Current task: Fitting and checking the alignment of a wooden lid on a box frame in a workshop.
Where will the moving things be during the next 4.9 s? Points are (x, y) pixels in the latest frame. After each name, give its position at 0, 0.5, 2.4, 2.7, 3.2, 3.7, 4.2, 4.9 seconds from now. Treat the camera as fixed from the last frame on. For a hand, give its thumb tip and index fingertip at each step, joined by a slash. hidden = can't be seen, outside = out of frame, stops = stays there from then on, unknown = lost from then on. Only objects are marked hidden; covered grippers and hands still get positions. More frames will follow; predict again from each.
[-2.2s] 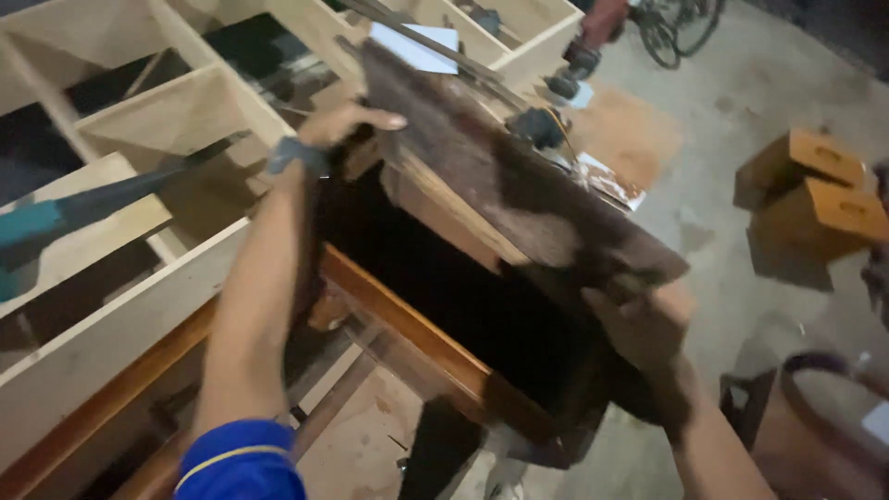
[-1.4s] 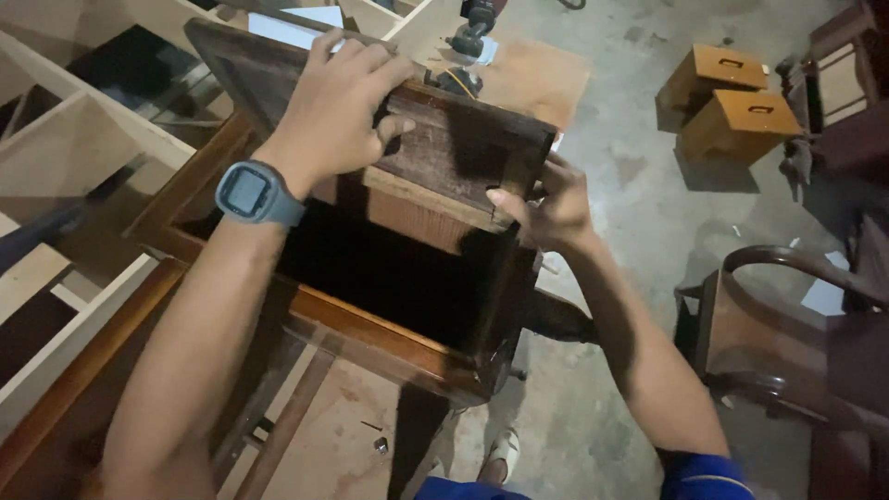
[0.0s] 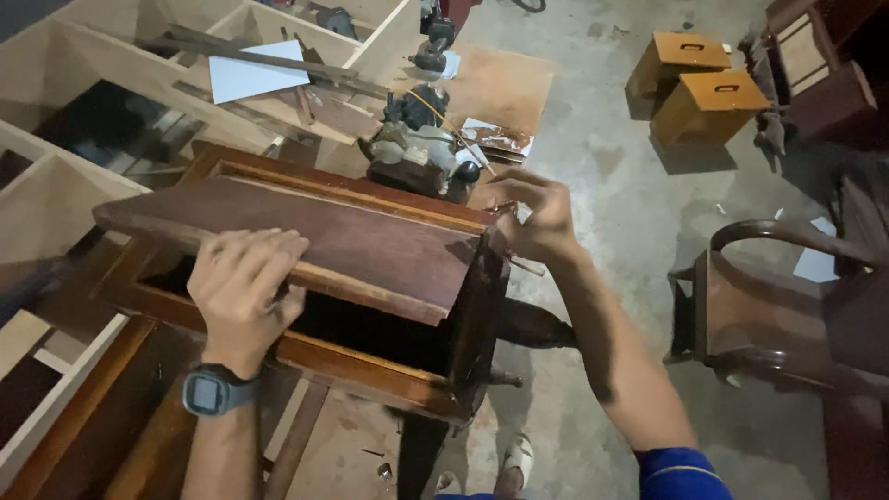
dark wooden lid: (306, 239) (308, 246) hidden (312, 178) (276, 231) (271, 253) (292, 263) (315, 277)
right hand: (500, 207)/(479, 200) (497, 209)/(478, 203) (497, 190)/(516, 200) (508, 190)/(535, 209) (513, 194)/(500, 199) (510, 195)/(495, 194) (508, 205)/(490, 199) (497, 208)/(482, 213)

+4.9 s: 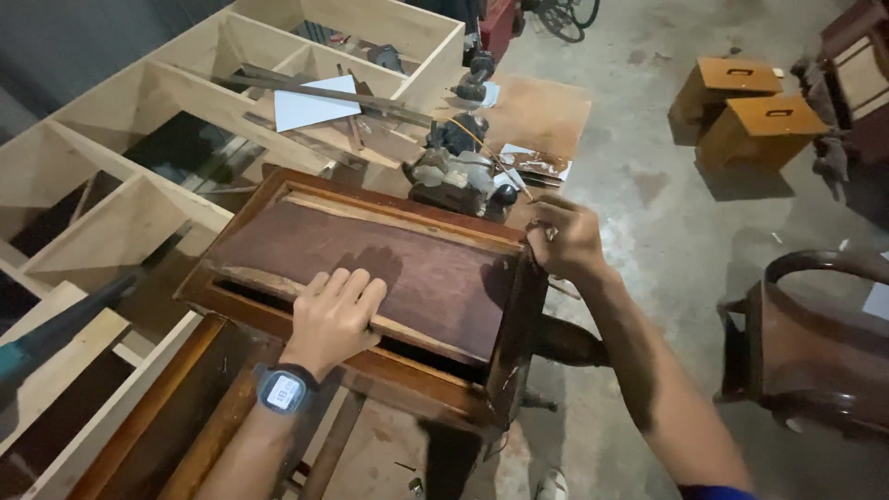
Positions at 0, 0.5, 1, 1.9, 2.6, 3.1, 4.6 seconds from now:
dark wooden lid: (368, 275) (367, 269) (339, 234) (379, 195) (375, 186) (368, 188) (385, 180)
left hand: (364, 289)/(362, 315) (362, 286)/(358, 306) (360, 228)/(368, 229) (384, 156)/(381, 145) (388, 183)/(378, 172) (397, 154)/(386, 147) (462, 258)/(462, 262)
right hand: (538, 218)/(523, 223) (526, 215)/(511, 217) (550, 218)/(526, 213) (570, 205)/(563, 226) (554, 205)/(551, 224) (538, 223)/(551, 225) (495, 242)/(511, 241)

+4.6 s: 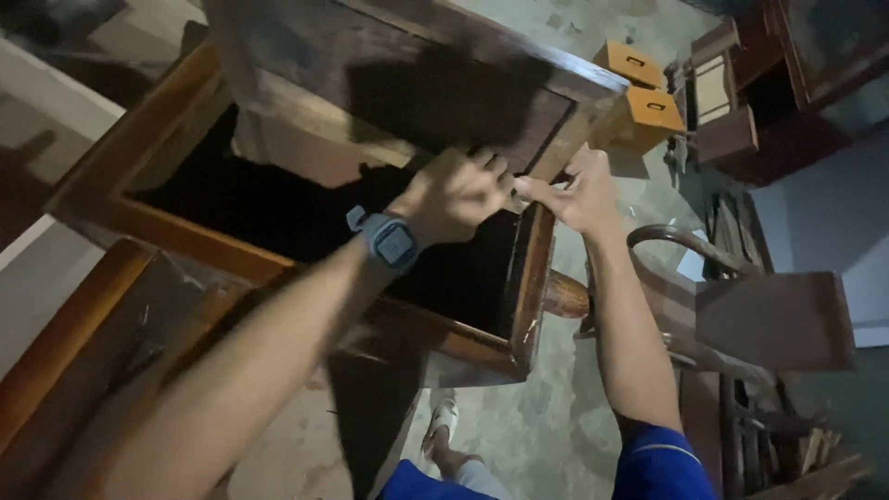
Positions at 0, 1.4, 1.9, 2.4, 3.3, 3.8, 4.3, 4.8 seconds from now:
dark wooden lid: (396, 86) (384, 71) (407, 91) (418, 87) (384, 79) (389, 82) stops
small metal nail: hidden hidden (551, 207) (553, 212) (539, 200) (536, 203) (530, 207) (566, 202)
left hand: (477, 198)/(476, 202) (485, 180)/(473, 187) (494, 185)/(469, 191) (500, 182)/(470, 192) (486, 173)/(482, 179) (505, 174)/(492, 195) (496, 174)/(496, 192) (495, 172)/(494, 194)
right hand: (518, 184)/(534, 186) (599, 183)/(597, 186) (557, 215)/(559, 211) (558, 218)/(562, 217) (555, 198)/(551, 212) (553, 204)/(559, 215) (539, 206)/(546, 204) (577, 179)/(581, 190)

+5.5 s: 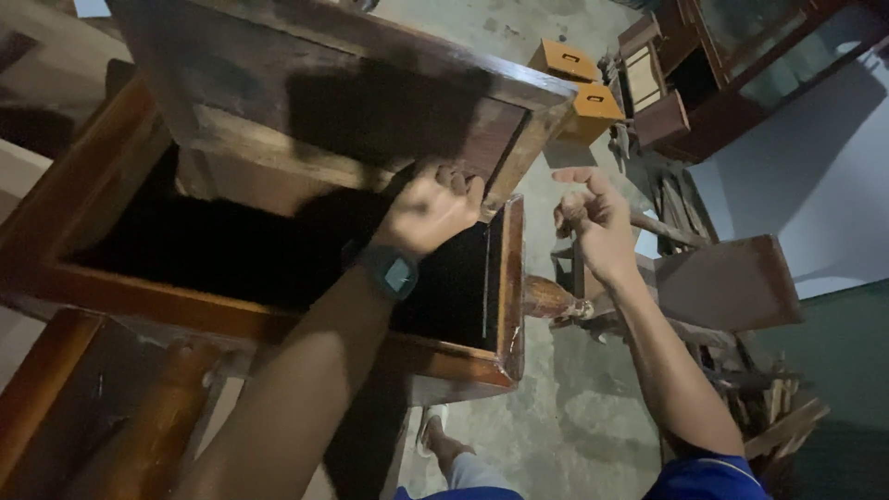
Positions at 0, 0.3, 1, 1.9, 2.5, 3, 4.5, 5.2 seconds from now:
dark wooden lid: (340, 94) (334, 95) (370, 92) (458, 136) (446, 109) (392, 111) (420, 128) (415, 198)
left hand: (456, 193)/(451, 210) (472, 194)/(457, 210) (450, 187)/(442, 192) (529, 199)/(493, 191) (524, 185)/(498, 197) (482, 202)/(518, 230) (504, 197)/(475, 215) (475, 337)/(486, 358)
right hand: (565, 193)/(556, 182) (561, 202)/(536, 198) (474, 194)/(517, 190) (483, 203)/(493, 192) (420, 220)/(406, 210) (409, 205)/(410, 208) (545, 242)/(435, 151) (486, 253)/(452, 228)

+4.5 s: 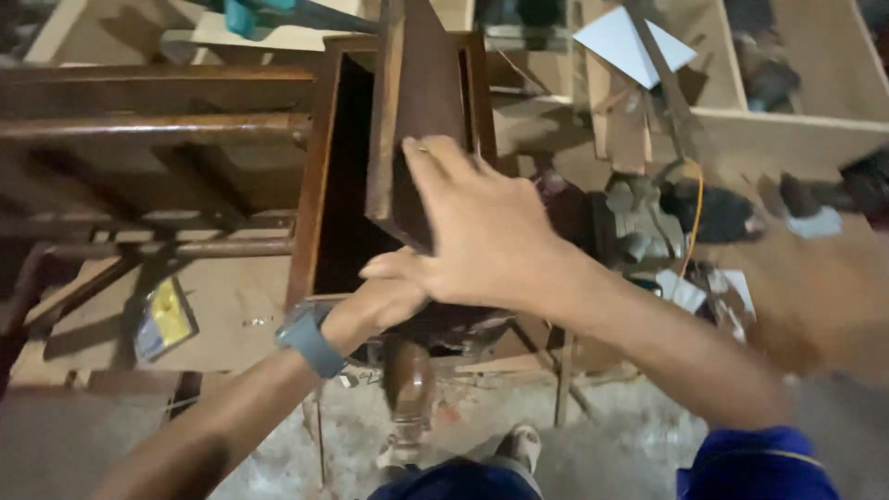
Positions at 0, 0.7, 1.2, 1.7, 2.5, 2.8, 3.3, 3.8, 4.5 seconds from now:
dark wooden lid: (417, 111) (372, 146) (395, 164) (392, 157) (389, 159) (384, 149) (389, 126) (430, 103) (501, 105)
left hand: (464, 276)/(460, 277) (320, 290)/(296, 296) (342, 83)/(383, 36) (360, 74)/(384, 51) (359, 76)/(381, 69) (353, 65)/(373, 53) (374, 39)/(386, 11) (419, 16)/outside (474, 62)/(486, 40)
right hand: (358, 266)/(408, 134) (373, 251)/(368, 194) (380, 277)/(378, 221) (303, 283)/(382, 217) (318, 269)/(358, 241) (317, 270)/(350, 244) (328, 247)/(377, 260) (436, 236)/(468, 251) (480, 211)/(472, 258)

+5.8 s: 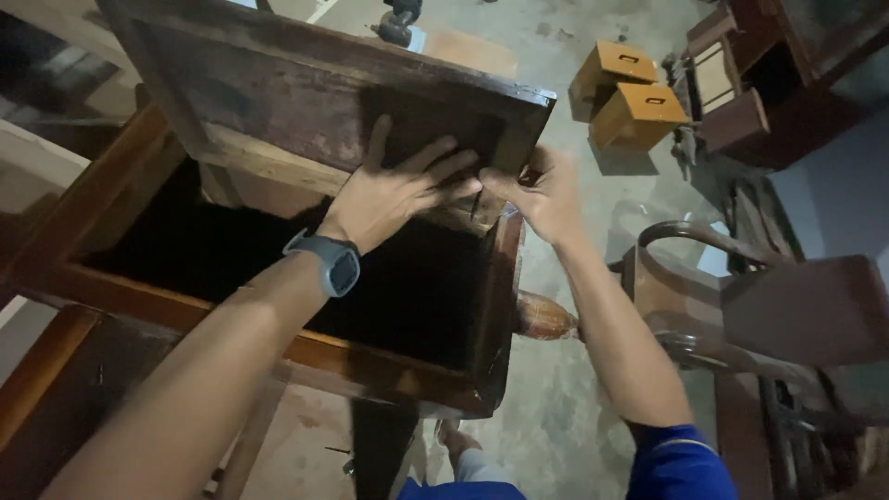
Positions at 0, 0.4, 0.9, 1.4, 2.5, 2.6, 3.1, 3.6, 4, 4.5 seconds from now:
dark wooden lid: (340, 104) (364, 126) (356, 131) (360, 127) (322, 127) (308, 126) (290, 193) (311, 220) (323, 230) (341, 233)
left hand: (423, 196)/(476, 182) (393, 195)/(480, 181) (392, 172)/(457, 163) (382, 154)/(487, 166) (425, 201)/(467, 189) (442, 229)/(462, 203) (373, 210)/(387, 210) (377, 248)/(369, 276) (397, 262)/(374, 302) (396, 268)/(381, 309)
right hand: (483, 173)/(492, 182) (489, 197)/(501, 211) (553, 153)/(507, 158) (522, 174)/(543, 204) (480, 210)/(493, 203) (485, 217)/(492, 202) (499, 237)/(490, 223) (555, 207)/(536, 175) (569, 202)/(551, 181) (629, 222)/(577, 227)

